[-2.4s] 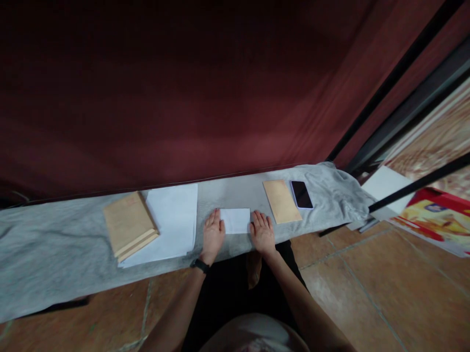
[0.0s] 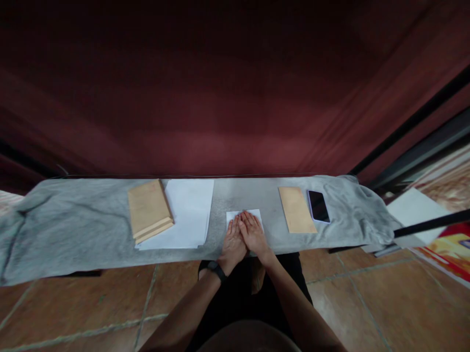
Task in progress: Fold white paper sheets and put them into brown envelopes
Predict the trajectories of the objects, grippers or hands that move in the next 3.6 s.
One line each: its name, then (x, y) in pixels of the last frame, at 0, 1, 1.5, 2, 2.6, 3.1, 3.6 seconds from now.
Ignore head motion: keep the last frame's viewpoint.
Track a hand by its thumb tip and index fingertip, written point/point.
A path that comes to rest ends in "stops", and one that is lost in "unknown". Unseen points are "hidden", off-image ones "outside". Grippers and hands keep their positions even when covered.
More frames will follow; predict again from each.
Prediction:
brown envelope: (149, 207) (149, 207) (149, 207) (149, 207) (149, 207) (147, 207) (123, 215)
left hand: (245, 238)/(249, 220) (242, 244)/(228, 225) (249, 232)/(243, 217) (239, 231)/(235, 215) (235, 236)/(231, 222) (141, 226)/(126, 230) (126, 231)/(117, 241)
right hand: (241, 225)/(239, 216) (252, 232)/(257, 217) (252, 232)/(256, 217) (245, 228)/(245, 215) (241, 228)/(242, 216) stops

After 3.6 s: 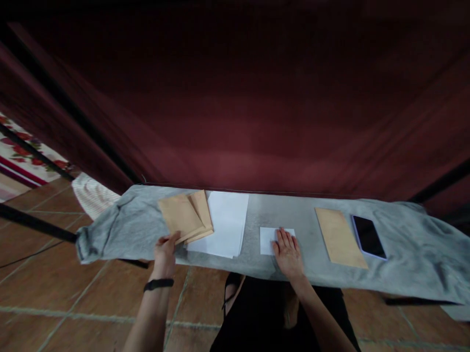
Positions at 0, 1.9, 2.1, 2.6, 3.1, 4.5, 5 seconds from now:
brown envelope: (181, 216) (246, 248) (254, 248) (260, 255) (260, 254) (265, 263) (274, 270)
left hand: (182, 230)/(176, 237) (262, 268)/(259, 272) (267, 283)/(265, 268) (265, 285)/(272, 241) (264, 275)/(273, 240) (267, 279)/(288, 261) (264, 291)/(283, 262)
right hand: (276, 245)/(278, 231) (270, 260)/(267, 259) (277, 257)/(274, 255) (282, 265)/(276, 260) (284, 261)/(280, 257) unknown

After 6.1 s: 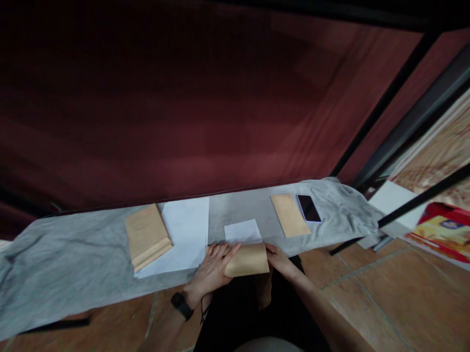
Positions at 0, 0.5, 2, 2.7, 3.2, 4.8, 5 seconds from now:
brown envelope: (239, 260) (214, 250) (223, 250) (228, 250) (229, 250) (234, 225) (235, 225)
left hand: (228, 273)/(240, 246) (205, 265)/(205, 237) (216, 270)/(212, 237) (220, 268)/(217, 237) (221, 265)/(219, 236) (227, 240)/(228, 228) (226, 235)/(228, 224)
right hand: (259, 250)/(253, 252) (254, 234)/(258, 229) (254, 238)/(255, 248) (251, 244)/(249, 240) (248, 245)/(247, 248) (254, 242)/(247, 238) (250, 245)/(242, 239)

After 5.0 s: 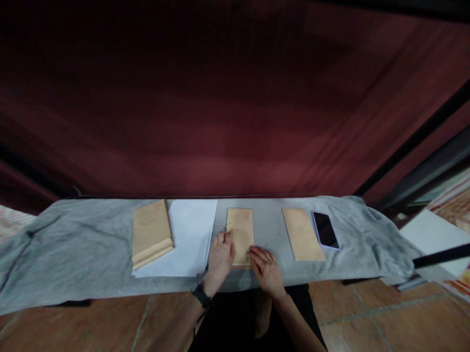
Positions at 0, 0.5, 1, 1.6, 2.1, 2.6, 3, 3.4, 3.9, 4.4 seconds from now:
left hand: (230, 246)/(233, 233) (257, 227)/(256, 214) (255, 240)/(256, 226) (251, 257)/(255, 242) (248, 281)/(254, 262) (248, 282)/(253, 264) stops
right hand: (254, 262)/(246, 254) (254, 261)/(246, 252) (254, 262)/(247, 253) (258, 260)/(252, 261) (250, 240)/(247, 229) (248, 227)/(248, 217) (249, 238)/(248, 227) (248, 243)/(247, 231) (247, 225)/(248, 216) (247, 238)/(247, 227)

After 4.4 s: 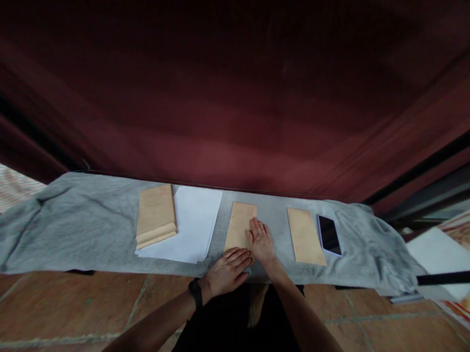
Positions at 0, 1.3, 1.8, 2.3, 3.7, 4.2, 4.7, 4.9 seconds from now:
left hand: (247, 275)/(254, 262) (254, 236)/(256, 222) (259, 226)/(259, 213) (255, 237)/(258, 225) (240, 258)/(244, 256) (235, 265)/(246, 258) (240, 274)/(247, 258) (239, 274)/(244, 258)
right hand: (249, 233)/(251, 221) (255, 272)/(247, 259) (258, 268)/(250, 256) (257, 265)/(251, 258) (256, 259)/(253, 258) (256, 259)/(253, 258) (248, 274)/(245, 258) (253, 272)/(249, 258)

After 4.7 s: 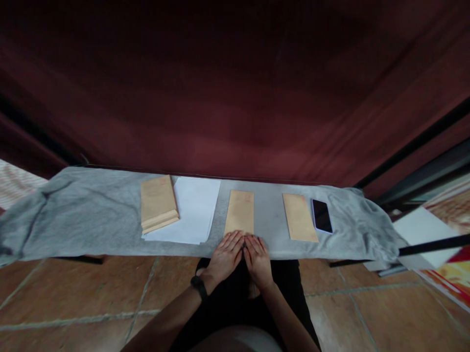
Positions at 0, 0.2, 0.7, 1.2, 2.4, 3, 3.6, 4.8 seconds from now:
left hand: (239, 251)/(246, 238) (238, 251)/(242, 238) (249, 243)/(251, 231) (257, 216)/(255, 206) (253, 230)/(257, 221) (248, 253)/(245, 232) (238, 254)/(241, 237) (255, 223)/(253, 210)

